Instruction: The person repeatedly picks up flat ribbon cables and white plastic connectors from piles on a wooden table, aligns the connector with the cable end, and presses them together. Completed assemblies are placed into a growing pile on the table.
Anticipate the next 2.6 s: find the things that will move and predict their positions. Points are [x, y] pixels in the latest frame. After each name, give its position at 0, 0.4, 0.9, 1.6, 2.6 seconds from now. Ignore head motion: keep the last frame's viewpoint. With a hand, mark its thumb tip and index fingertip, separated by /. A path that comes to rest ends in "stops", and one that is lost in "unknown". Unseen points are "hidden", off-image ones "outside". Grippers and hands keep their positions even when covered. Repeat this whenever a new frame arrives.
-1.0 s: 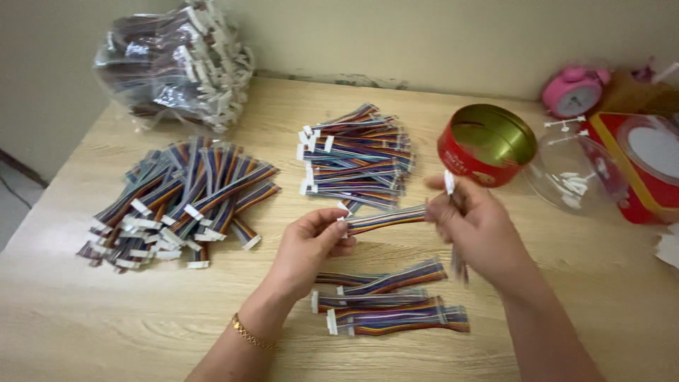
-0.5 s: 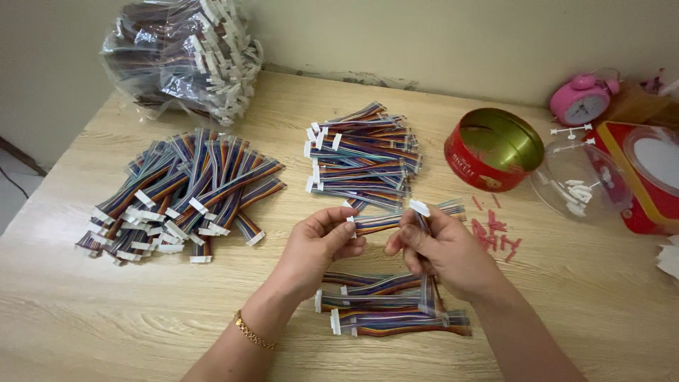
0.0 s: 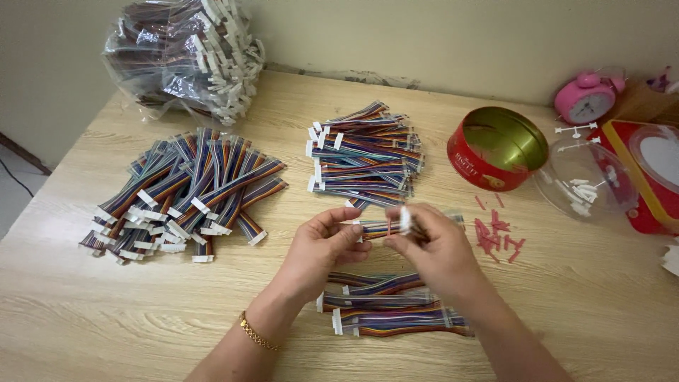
rainbow ribbon cable with white connector: [407, 226] [411, 233] [418, 226] [427, 226] [423, 239]
rainbow ribbon cable with white connector: [426, 249] [416, 254] [413, 251] [414, 250] [413, 263]
small pink plastic clip: [389, 226] [365, 235] hidden hidden hidden
left hand: [357, 227]/[361, 216] [367, 237]/[365, 219] [364, 236]/[361, 213] [363, 235]/[363, 219] [363, 241]/[351, 219]
right hand: [391, 240]/[389, 219] [391, 255]/[373, 210] [393, 259]/[373, 222] [391, 259]/[373, 223] [393, 260]/[367, 229]

